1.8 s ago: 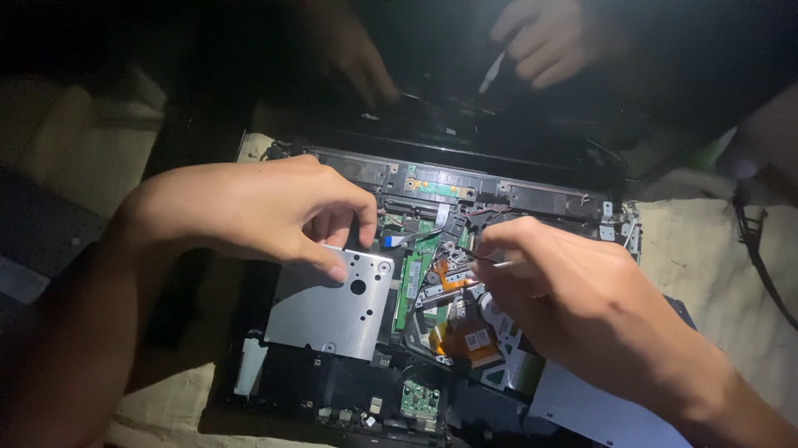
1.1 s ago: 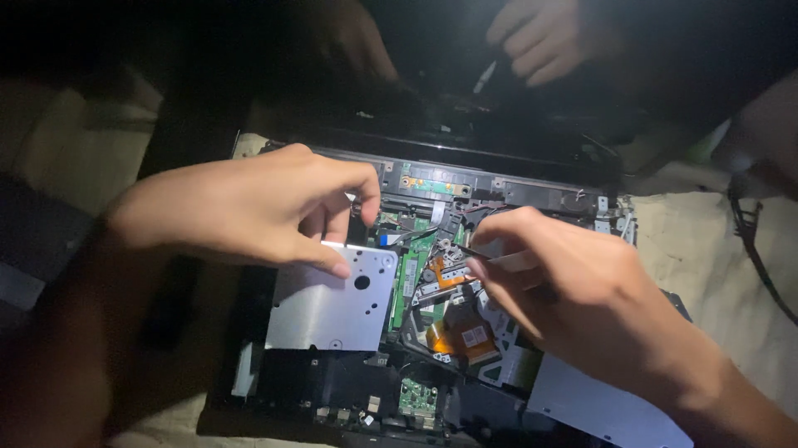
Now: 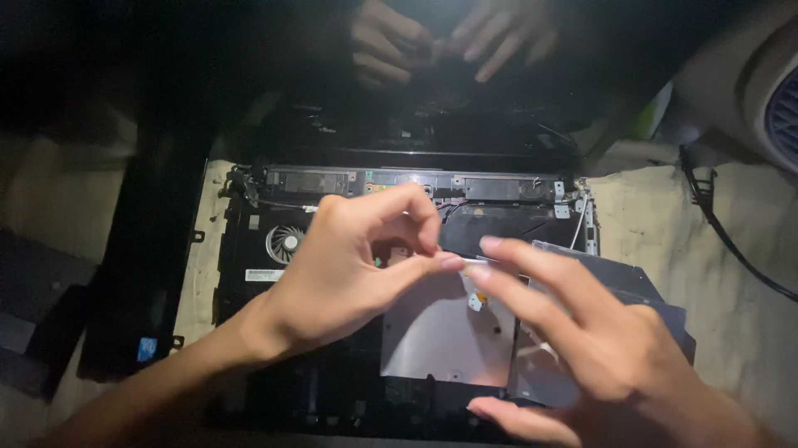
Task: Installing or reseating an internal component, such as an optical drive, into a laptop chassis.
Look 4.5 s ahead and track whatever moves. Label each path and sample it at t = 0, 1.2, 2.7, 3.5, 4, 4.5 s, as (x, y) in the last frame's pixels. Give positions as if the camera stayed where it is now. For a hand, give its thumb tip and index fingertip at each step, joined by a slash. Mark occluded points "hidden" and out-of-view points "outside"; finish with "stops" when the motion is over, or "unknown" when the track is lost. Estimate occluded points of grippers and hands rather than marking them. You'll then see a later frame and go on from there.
silver perforated metal cover plate: (449, 324) (440, 310) (446, 307) stops
optical drive with extended tray: (598, 305) (586, 296) (576, 296) (576, 293) (579, 296) (583, 300)
left hand: (463, 264)/(421, 256) (380, 359)/(423, 308) (400, 331)/(436, 303) (401, 329)/(437, 300) (405, 327)/(435, 299) (412, 321)/(441, 299)
right hand: (475, 398)/(483, 266) (456, 377)/(469, 295) (481, 344)/(465, 296) (471, 346)/(466, 297) (474, 346)/(468, 299) (471, 352)/(472, 300)

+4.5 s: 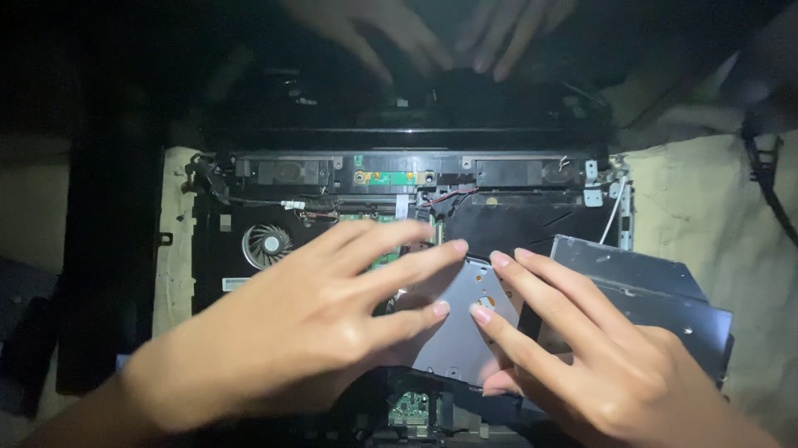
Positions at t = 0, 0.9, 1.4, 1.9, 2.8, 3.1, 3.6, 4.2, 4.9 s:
silver perforated metal cover plate: (454, 320) (478, 327) (476, 315) (468, 317) (466, 317) (466, 317) (463, 321) (456, 319) (462, 320)
optical drive with extended tray: (617, 314) (606, 365) (628, 326) (626, 312) (618, 312) (620, 314) (614, 309) (591, 310) (607, 312)
small white screwdriver: hidden (620, 375) hidden hidden hidden (585, 349) hidden hidden hidden
left hand: (409, 336)/(444, 310) (477, 397)/(491, 347) (417, 379)/(472, 320) (418, 340)/(458, 313) (413, 350)/(446, 318) (413, 349)/(443, 321) (413, 353)/(442, 326) (424, 338)/(424, 327) (423, 362)/(453, 328)
right hand: (479, 366)/(480, 312) (584, 360)/(562, 300) (507, 361)/(523, 296) (487, 378)/(496, 301) (495, 388)/(487, 314) (508, 356)/(486, 319) (498, 376)/(475, 331) (538, 385)/(472, 354) (544, 366)/(476, 351)

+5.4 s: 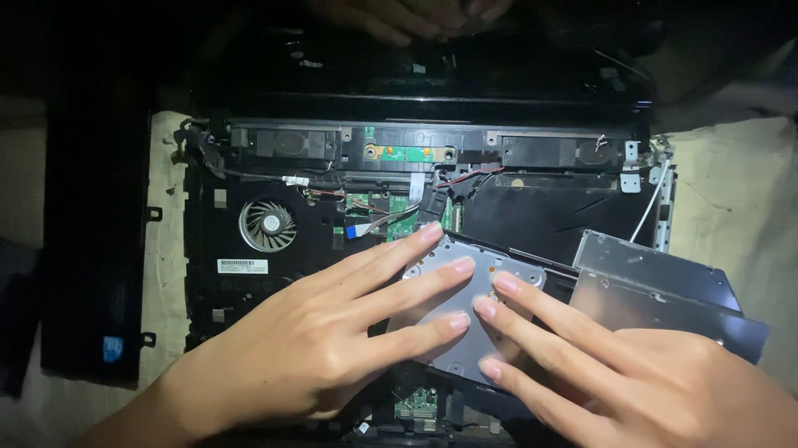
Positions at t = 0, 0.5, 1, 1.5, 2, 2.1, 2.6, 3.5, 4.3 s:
optical drive with extended tray: (621, 317) (608, 308) (608, 305) (609, 302) (610, 309) (612, 311) (615, 320) (608, 338) (611, 330)
left hand: (401, 337)/(462, 317) (395, 337)/(454, 308) (416, 338)/(446, 299) (422, 346)/(443, 302) (424, 350)/(448, 303) (422, 352)/(448, 305) (421, 350)/(449, 305) (423, 342)/(471, 321) (434, 364)/(472, 320)
right hand: (546, 401)/(489, 357) (528, 389)/(478, 345) (546, 363)/(467, 340) (532, 355)/(466, 337) (517, 410)/(468, 337) (543, 348)/(469, 334) (525, 375)/(485, 340) (575, 390)/(508, 362) (539, 380)/(506, 341)

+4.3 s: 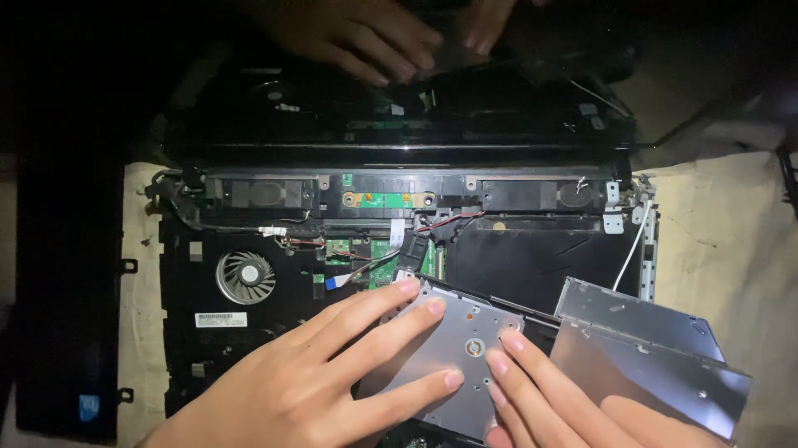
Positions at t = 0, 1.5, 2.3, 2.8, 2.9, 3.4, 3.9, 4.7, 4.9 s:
silver perforated metal cover plate: (449, 356) (447, 360) (448, 364) (444, 374) (443, 377) (443, 382) stops
optical drive with extended tray: (596, 377) (585, 392) (595, 406) (601, 431) (600, 436) outside outside outside outside
small white screwdriver: hidden hidden outside (651, 196) (637, 197) (631, 222) (635, 223) (613, 219) (602, 221)
left hand: (412, 428)/(452, 375) (385, 407)/(442, 373) (398, 413)/(448, 387) (395, 426)/(446, 406) (395, 429)/(446, 410) (386, 428)/(445, 422) (383, 424)/(445, 425) (385, 430)/(444, 423) (386, 431)/(444, 422)

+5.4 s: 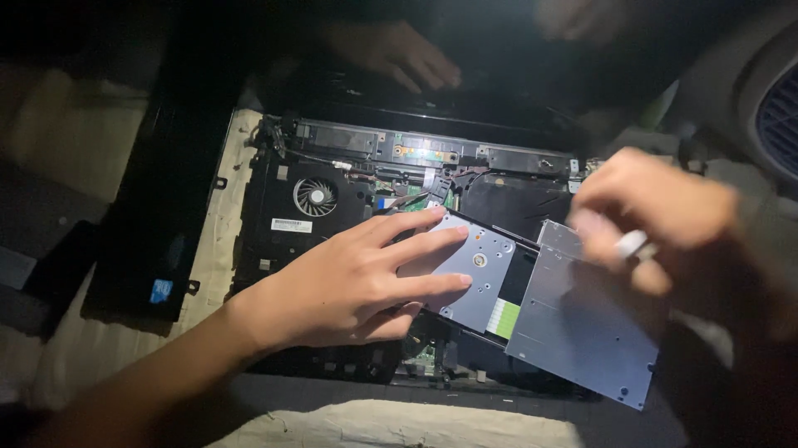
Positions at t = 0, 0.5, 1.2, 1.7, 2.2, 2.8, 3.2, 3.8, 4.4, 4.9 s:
optical drive with extended tray: (556, 305) (554, 306) (553, 300) (551, 297) (538, 299) (540, 299) (538, 298) (539, 300) (545, 271) (552, 259)
small white screwdriver: (633, 245) (586, 270) (520, 306) (536, 310) (505, 301) (500, 299) (499, 299) (498, 302) (472, 308) (503, 312)
tiny screw: hidden hidden (466, 292) (473, 329) (448, 324) (443, 317) (442, 317) (445, 312) (439, 308) (438, 311)
right hand: (581, 221)/(577, 225) (499, 301)/(484, 291) (486, 325)/(497, 311) (502, 333)/(525, 314) (478, 315)/(504, 306) (472, 315)/(502, 304) (472, 315)/(500, 304) (470, 316)/(495, 306) (461, 318)/(483, 318) (484, 321)/(509, 313)

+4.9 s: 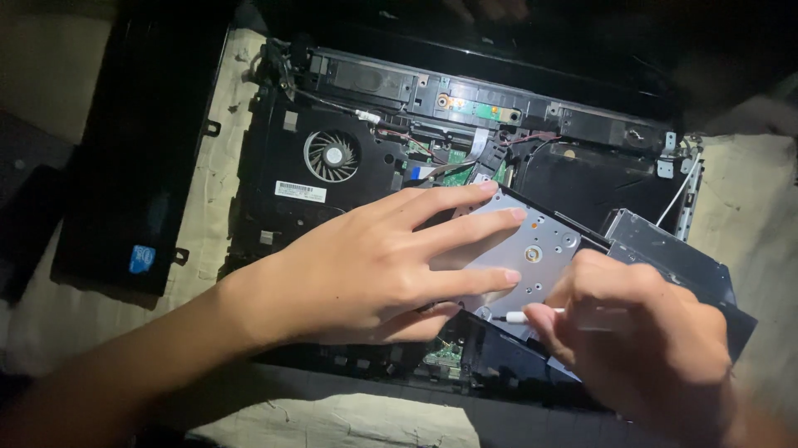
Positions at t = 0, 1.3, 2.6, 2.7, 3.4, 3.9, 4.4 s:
optical drive with extended tray: (655, 268) (643, 294) (636, 285) (640, 283) (662, 301) (667, 305) (665, 308)
small white screwdriver: (561, 317) hidden hidden (500, 325) (512, 320) hidden hidden
left hand: (463, 306)/(509, 280) (463, 311)/(510, 284) (454, 315)/(509, 275) (454, 311)/(510, 273) (472, 309)/(524, 273) (477, 316)/(535, 275) (469, 313)/(530, 278)
right hand: (535, 325)/(570, 320) (502, 349)/(491, 298) (503, 338)/(503, 310) (505, 345)/(520, 352) (507, 337)/(516, 335) (504, 333)/(523, 350) (490, 347)/(492, 339)

